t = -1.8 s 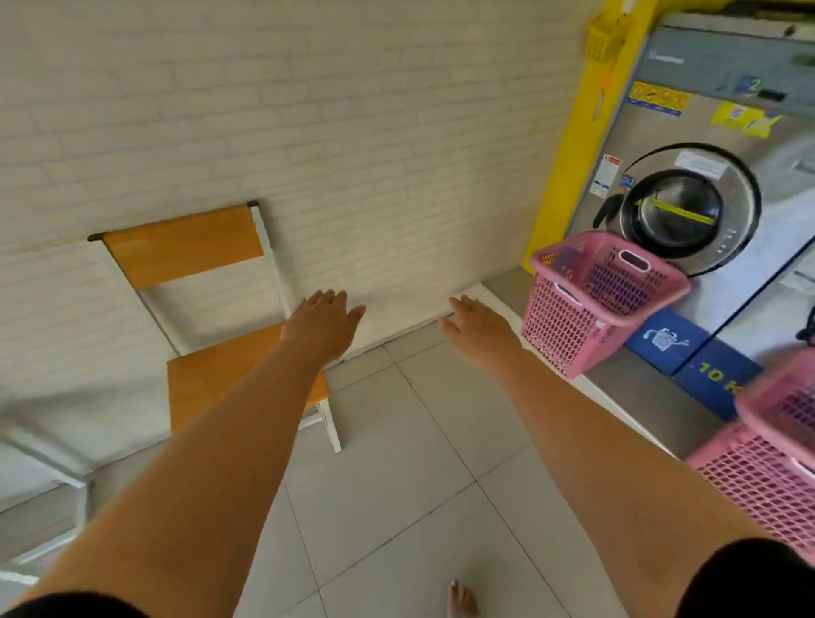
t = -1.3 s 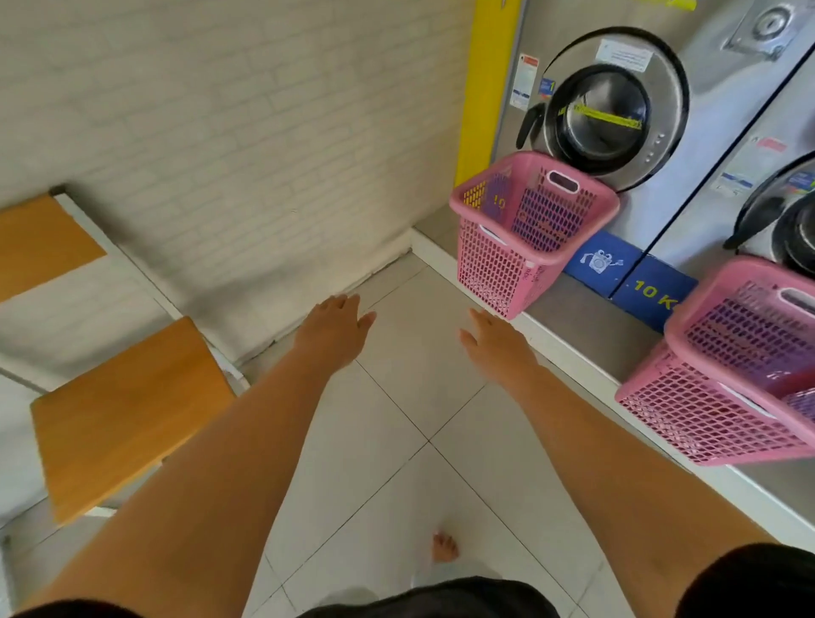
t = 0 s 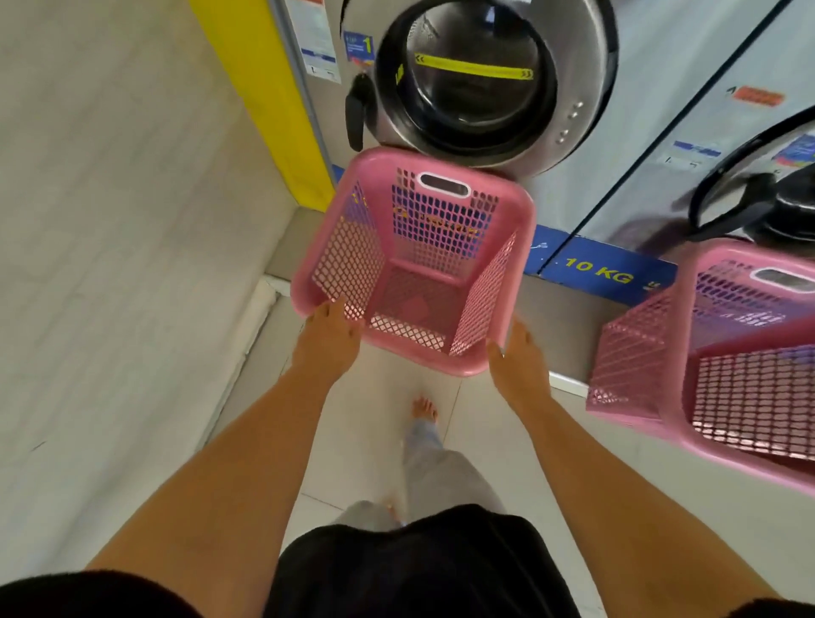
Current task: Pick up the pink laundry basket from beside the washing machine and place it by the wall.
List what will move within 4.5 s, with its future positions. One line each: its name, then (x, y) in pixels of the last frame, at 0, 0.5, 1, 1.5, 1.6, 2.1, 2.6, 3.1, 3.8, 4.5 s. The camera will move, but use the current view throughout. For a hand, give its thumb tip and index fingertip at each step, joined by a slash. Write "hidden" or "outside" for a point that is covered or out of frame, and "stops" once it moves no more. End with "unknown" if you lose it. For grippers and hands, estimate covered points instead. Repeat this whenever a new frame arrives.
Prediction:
pink rectangular laundry basket: (416, 261) (417, 274) (422, 285) (415, 310) (413, 313) (369, 342) (303, 424) (243, 520) (243, 506) (249, 501)
left hand: (357, 323)/(340, 302) (348, 261)/(327, 240) (331, 245)/(323, 207) (309, 266)/(301, 229) (301, 272)/(289, 237) (233, 378)/(204, 341) (137, 593)/(80, 573) outside outside outside
right hand: (494, 342)/(514, 317) (488, 295)/(518, 268) (494, 300)/(517, 258) (497, 312)/(514, 265) (495, 314)/(512, 266) (459, 324)/(456, 271) (339, 392)/(312, 347) (210, 517)/(172, 487) (205, 486)/(167, 463) (200, 483)/(159, 464)

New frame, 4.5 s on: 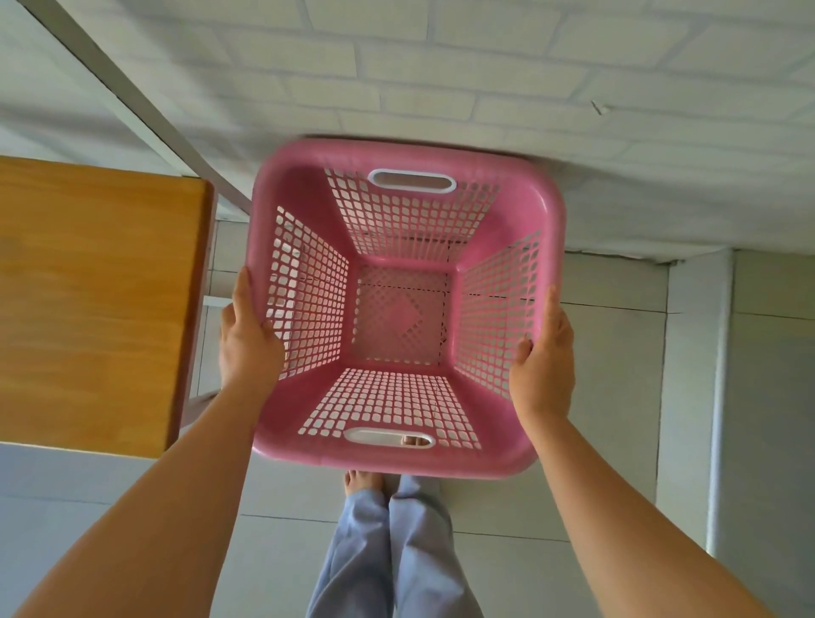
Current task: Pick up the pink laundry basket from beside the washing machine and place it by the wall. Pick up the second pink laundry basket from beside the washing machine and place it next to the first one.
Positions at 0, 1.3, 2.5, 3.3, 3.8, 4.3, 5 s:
pink rectangular laundry basket: (404, 310) (394, 268) stops
left hand: (267, 319)/(243, 268) outside outside outside outside outside outside
right hand: (529, 343)/(561, 287) outside outside outside outside outside outside

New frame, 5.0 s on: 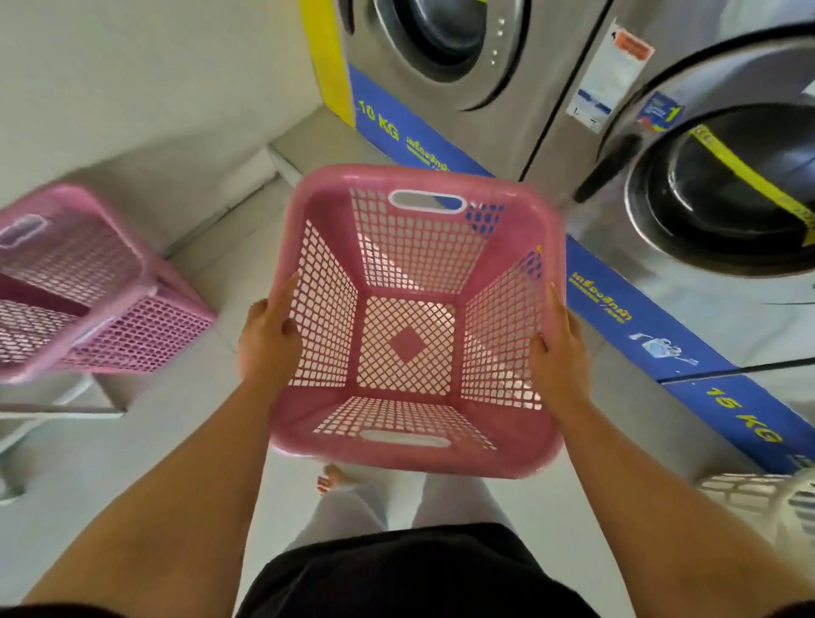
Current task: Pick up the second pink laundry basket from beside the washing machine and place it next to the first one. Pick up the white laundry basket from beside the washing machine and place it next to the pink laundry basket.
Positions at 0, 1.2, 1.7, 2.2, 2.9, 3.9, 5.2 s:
pink rectangular laundry basket: (414, 325) outside (23, 253) (70, 276) (88, 277) stops
left hand: (286, 323)/(294, 276) outside outside outside outside (16, 292)/(15, 266) (678, 476)/(679, 440)
right hand: (537, 337)/(555, 283) outside (20, 159)/outside (67, 198)/(46, 166) (85, 238)/(84, 215) (153, 285)/(188, 257) outside

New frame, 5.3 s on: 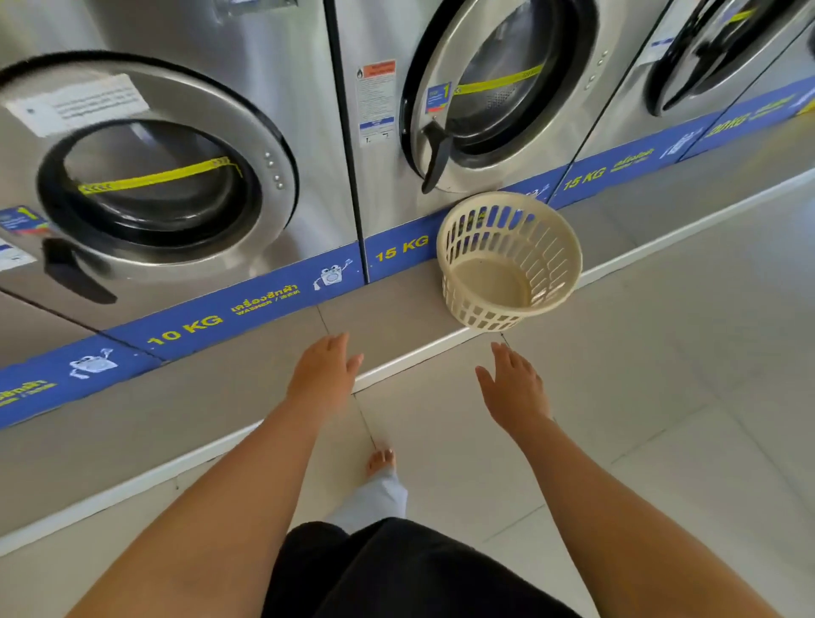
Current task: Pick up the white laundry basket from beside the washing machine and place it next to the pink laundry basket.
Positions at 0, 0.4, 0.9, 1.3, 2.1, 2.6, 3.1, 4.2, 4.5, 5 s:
round white laundry basket: (506, 261) (506, 261) (506, 261) (503, 260) (500, 282) (451, 340) (340, 499) outside outside outside
left hand: (355, 355)/(340, 336) (424, 271)/(408, 259) (487, 244)/(468, 244) (464, 263)/(448, 260) (444, 299)/(438, 278) (388, 394)/(371, 366) outside outside outside outside
right hand: (482, 365)/(498, 342) (540, 298)/(553, 284) (584, 243)/(587, 233) (564, 243)/(566, 229) (566, 253)/(557, 233) (526, 283)/(506, 263) (408, 387)/(372, 369) outside outside outside

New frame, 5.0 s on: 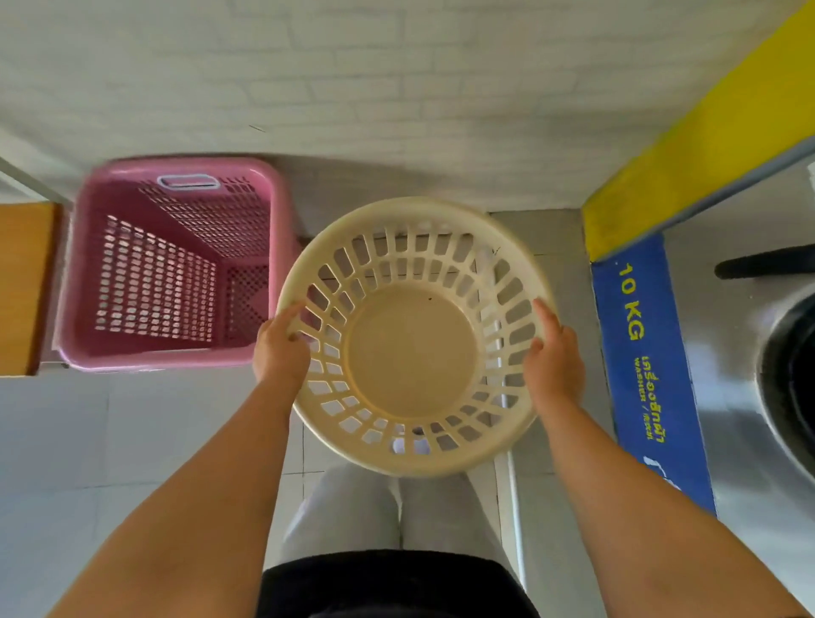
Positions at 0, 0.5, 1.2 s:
round white laundry basket: (415, 339) (406, 283) (398, 272)
left hand: (290, 341)/(303, 301) (317, 297)/(320, 268) (337, 290)/(330, 268)
right hand: (543, 340)/(542, 301) (492, 282)/(491, 254) (463, 275)/(466, 248)

